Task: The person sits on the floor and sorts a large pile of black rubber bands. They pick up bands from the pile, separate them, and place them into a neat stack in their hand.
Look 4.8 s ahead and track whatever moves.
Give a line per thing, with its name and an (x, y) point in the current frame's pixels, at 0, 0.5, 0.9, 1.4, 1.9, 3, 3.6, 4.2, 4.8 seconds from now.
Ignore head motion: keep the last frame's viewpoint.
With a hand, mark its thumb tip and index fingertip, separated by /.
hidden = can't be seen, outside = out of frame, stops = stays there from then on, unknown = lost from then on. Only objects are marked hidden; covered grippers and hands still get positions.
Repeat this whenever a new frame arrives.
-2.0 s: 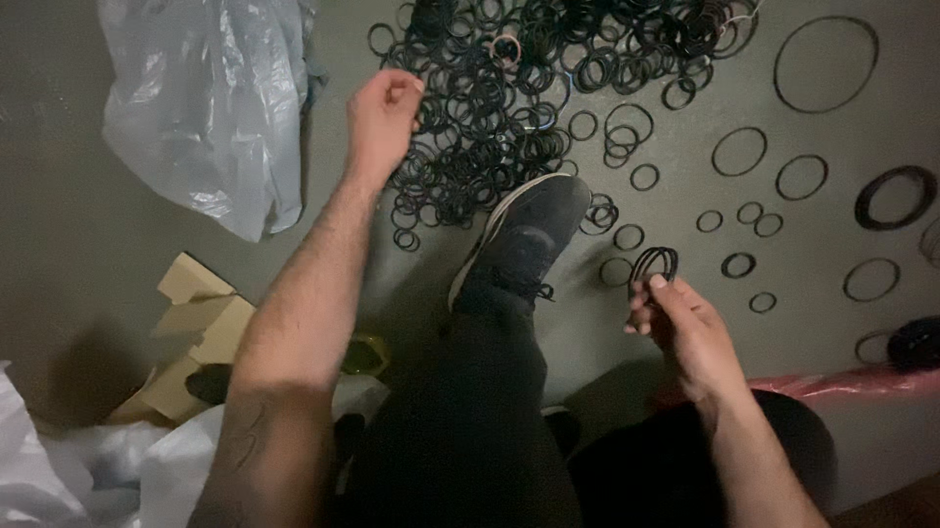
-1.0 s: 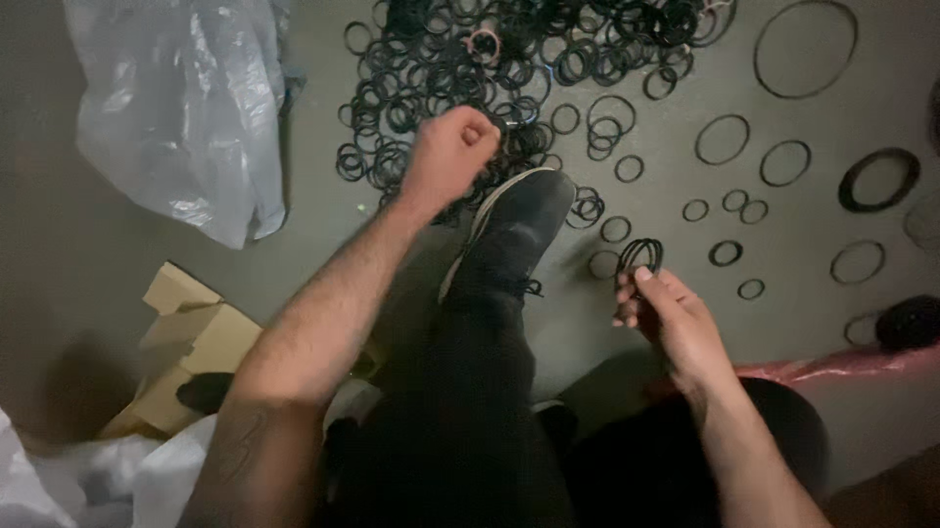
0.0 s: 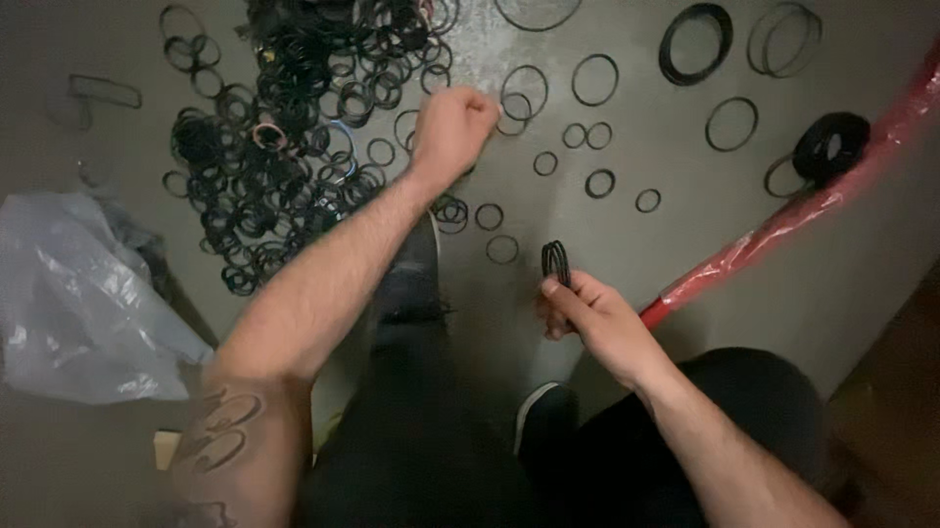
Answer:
bundle of black rubber bands: (555, 265) (569, 269) (575, 282) (601, 288) (598, 286) (517, 244) (468, 248) stops
thin black rubber band: (513, 113) (544, 117) (590, 184) (606, 134) (563, 206) (575, 206) stops
pile of black rubber bands: (286, 139) (286, 139) (286, 139) (286, 139) (286, 139) (286, 139) (316, 182) (309, 191) (325, 187)
left hand: (491, 107)/(468, 126) (520, 105)/(519, 133) (574, 165)/(569, 177) (584, 123)/(578, 138) (554, 184)/(547, 192) (451, 188)/(446, 176) (338, 242)/(315, 249) (306, 240)/(312, 245) (334, 259)/(297, 243)
right hand: (548, 284)/(555, 306) (560, 289)/(556, 313) (565, 308)/(555, 320) (589, 314)/(574, 325) (586, 312)/(574, 323) (513, 261)/(510, 278) (472, 258)/(478, 283) (476, 258)/(477, 274) (474, 250)/(486, 271)

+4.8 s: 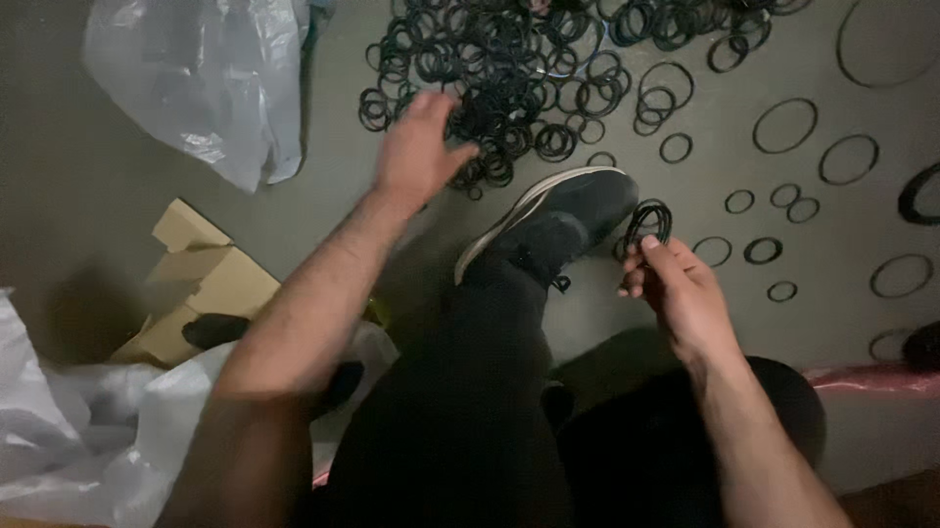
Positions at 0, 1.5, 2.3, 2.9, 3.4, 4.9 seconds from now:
left hand: (477, 150)/(452, 111) (377, 132)/(361, 131) (389, 130)/(379, 133) (398, 135)/(396, 135) (369, 131)/(366, 137) (523, 170)/(520, 158)
right hand: (647, 239)/(643, 265) (651, 244)/(634, 257) (638, 238)/(620, 253) (637, 237)/(619, 250) (645, 244)/(635, 259) (650, 244)/(636, 256)

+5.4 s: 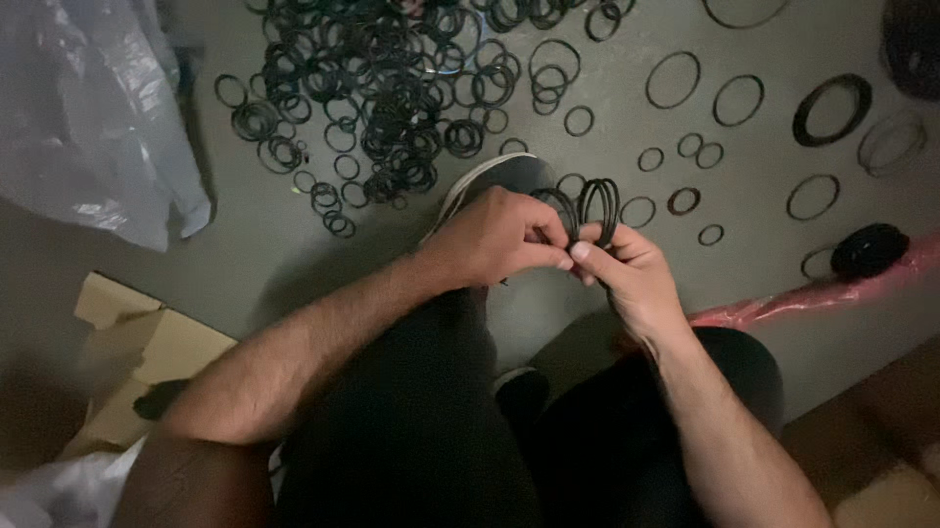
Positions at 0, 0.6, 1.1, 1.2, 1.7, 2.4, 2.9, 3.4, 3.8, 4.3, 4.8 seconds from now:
bundle of black rubber bands: (598, 210) (636, 215) (615, 217) (612, 218) (617, 215) (610, 232) (637, 227) (616, 245) (625, 234) (621, 234) (613, 251)
black rubber band: (551, 216) (563, 173) (574, 182) (575, 187) (578, 200) (565, 186) (556, 177) (580, 187) (571, 171) (597, 222) (610, 241)
left hand: (567, 253)/(568, 247) (591, 220)/(562, 180) (595, 199)/(553, 223) (592, 215)/(564, 226) (587, 204)/(580, 229) (577, 193)/(570, 228) (595, 209)/(585, 212) (595, 215)/(579, 238) (593, 182)/(583, 216) (595, 207)/(584, 246) (617, 233)/(624, 234)
right hand: (574, 249)/(573, 239) (643, 239)/(630, 241) (642, 229)/(626, 249) (645, 224)/(624, 245) (662, 216)/(641, 219) (669, 216)/(631, 248) (678, 225)/(641, 247) (661, 242)/(626, 279) (666, 226)/(640, 260) (624, 243)/(610, 244) (638, 263)/(620, 289)

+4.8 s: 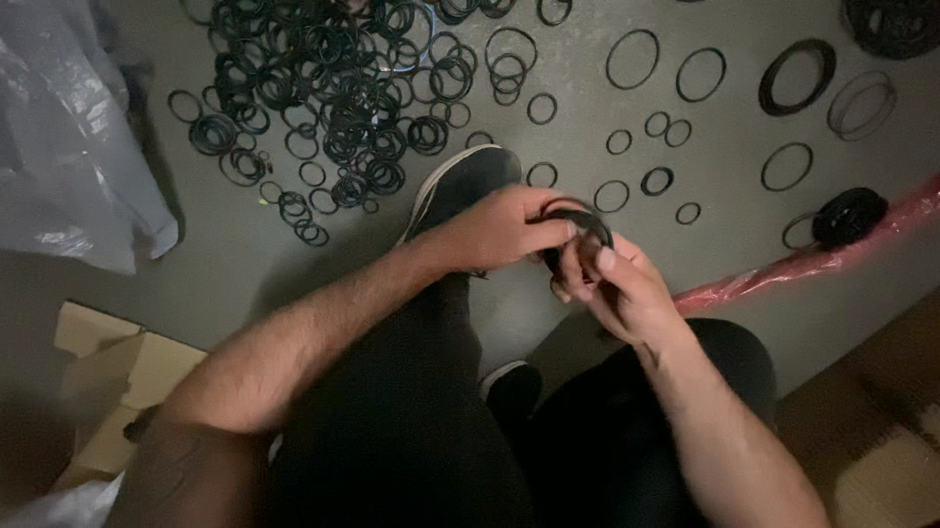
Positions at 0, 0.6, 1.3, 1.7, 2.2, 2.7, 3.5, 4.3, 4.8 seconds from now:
bundle of black rubber bands: (577, 241) (583, 224) (569, 229) (545, 231) (518, 214) (517, 209) (527, 215) (543, 210) (545, 207)
pile of black rubber bands: (341, 88) (341, 88) (341, 88) (341, 88) (355, 93) (345, 95) (353, 90) (380, 11) (369, 17)
left hand: (578, 222)/(588, 222) (564, 237)/(568, 220) (563, 212)/(531, 231) (535, 223)/(529, 209) (353, 209)/(336, 190) (343, 178)/(332, 155) (346, 172)/(336, 170) (327, 95)/(325, 66) (338, 168)/(274, 129)
right hand: (601, 251)/(587, 278) (610, 222)/(593, 230) (605, 226)/(581, 256) (577, 219)/(557, 246) (547, 196)/(531, 226) (544, 193)/(526, 221) (550, 208)/(534, 229) (560, 201)/(550, 230) (563, 194)/(549, 222)

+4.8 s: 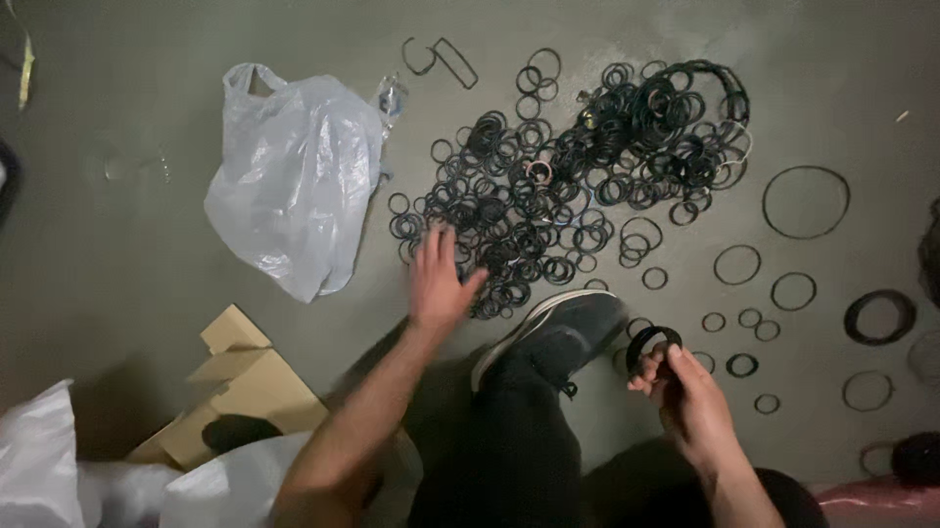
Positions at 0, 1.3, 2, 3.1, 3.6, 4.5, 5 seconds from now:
bundle of black rubber bands: (654, 351) (624, 337) (635, 342) (637, 345) (651, 351) stops
left hand: (485, 269)/(450, 228) (522, 282)/(517, 236) (482, 242)/(478, 222) (480, 268)/(470, 252) (487, 227)/(475, 192) (452, 225)/(446, 221) (538, 223)/(540, 201)
right hand: (672, 345)/(654, 364) (629, 332)/(613, 350) (648, 338)/(630, 353) (649, 345)/(634, 363) (662, 349)/(644, 368) (662, 352)/(645, 362) (668, 356)/(650, 369)

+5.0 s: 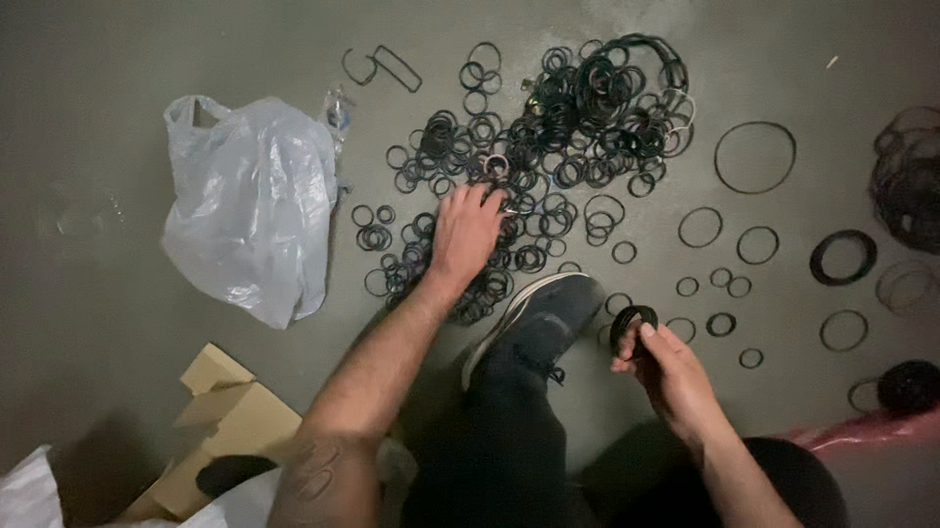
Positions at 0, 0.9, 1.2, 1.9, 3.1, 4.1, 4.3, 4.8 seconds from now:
bundle of black rubber bands: (633, 327) (636, 331) (636, 330) (639, 330) (639, 329) (640, 329) (646, 332) (652, 332)
left hand: (501, 216)/(500, 195) (453, 175)/(438, 135) (434, 161)/(427, 162) (439, 182)/(435, 189) (447, 166)/(441, 145) (470, 176)/(463, 149) (484, 163)/(474, 141) (492, 163)/(492, 161)

